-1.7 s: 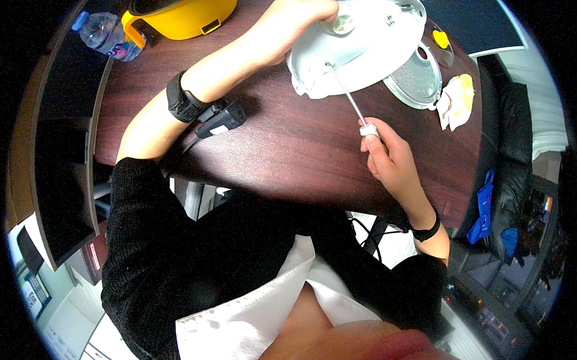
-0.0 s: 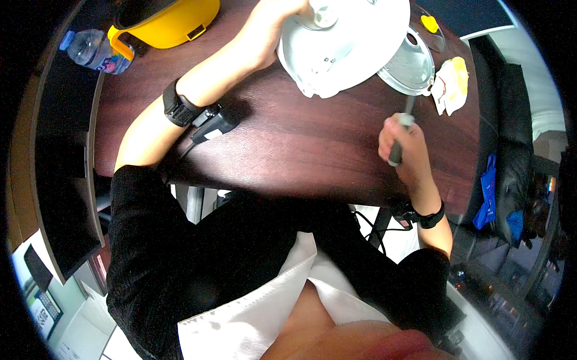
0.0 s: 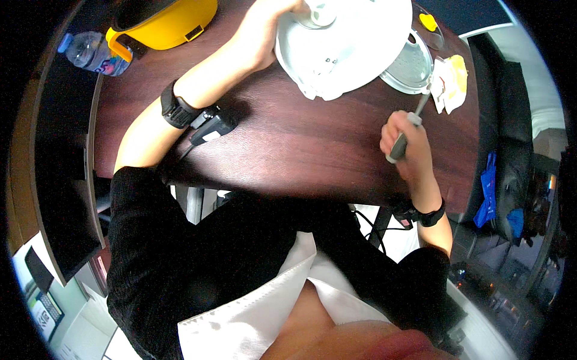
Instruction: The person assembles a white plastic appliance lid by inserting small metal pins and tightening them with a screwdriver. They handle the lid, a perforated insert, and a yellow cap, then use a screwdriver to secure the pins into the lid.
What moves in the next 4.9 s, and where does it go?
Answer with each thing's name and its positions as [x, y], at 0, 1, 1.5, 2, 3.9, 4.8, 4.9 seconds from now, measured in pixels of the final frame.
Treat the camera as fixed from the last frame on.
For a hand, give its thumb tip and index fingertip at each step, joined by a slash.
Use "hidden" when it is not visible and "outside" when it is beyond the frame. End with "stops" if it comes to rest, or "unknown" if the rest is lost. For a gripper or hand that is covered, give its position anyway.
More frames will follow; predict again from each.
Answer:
white plastic appliance lid: [342, 43] [350, 39] [347, 39] [341, 30] [340, 35] stops
screwdriver with grey and white handle: [415, 117] [400, 97] [398, 94] [392, 101] [362, 119] [394, 88] [399, 81]
left hand: outside [278, 4]/outside outside outside [331, 28]/[343, 2] [326, 27]/outside [325, 29]/outside
right hand: [392, 115]/[392, 130] [376, 87]/[360, 69] [373, 89]/[359, 73] [372, 108]/[373, 101] [365, 140]/[368, 117] [404, 104]/[403, 79] [411, 95]/[404, 71]

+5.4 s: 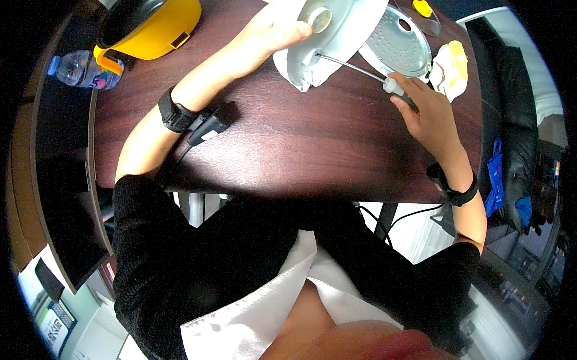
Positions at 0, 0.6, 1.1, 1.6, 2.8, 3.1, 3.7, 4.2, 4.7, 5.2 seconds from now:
screwdriver with grey and white handle: [386, 83] [355, 119] [380, 101] [384, 94] [375, 106] [380, 95] [355, 117] [365, 120] [380, 103] [382, 89]
right hand: [395, 100]/[392, 76] [357, 137]/[348, 127] [387, 114]/[391, 101] [391, 108]/[393, 91] [380, 114]/[382, 115] [386, 102]/[392, 104] [361, 114]/[354, 139] [373, 116]/[364, 140] [380, 113]/[389, 114] [382, 97]/[395, 99]

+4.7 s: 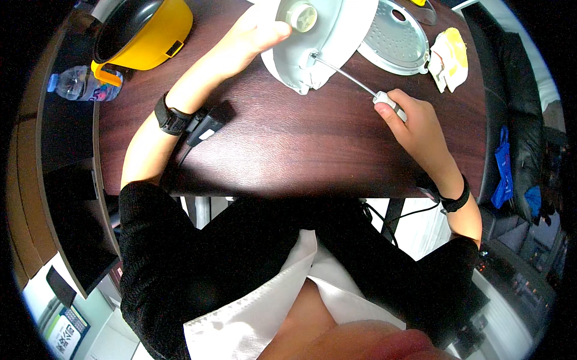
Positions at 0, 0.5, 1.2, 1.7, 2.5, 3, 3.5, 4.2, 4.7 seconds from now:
white plastic appliance lid: [317, 31] [315, 31] [314, 28] hidden hidden [329, 37] [336, 39] [357, 20] [350, 17]
screwdriver with grey and white handle: [377, 95] [378, 81] [355, 109] [372, 100] [390, 87] [394, 82] [369, 116] [375, 104] [369, 101]
right hand: [377, 106]/[388, 106] [378, 90]/[393, 91] [361, 107]/[356, 133] [373, 106]/[381, 113] [387, 102]/[404, 85] [392, 96]/[409, 80] [372, 117]/[369, 138] [379, 116]/[381, 117] [369, 116]/[379, 110]

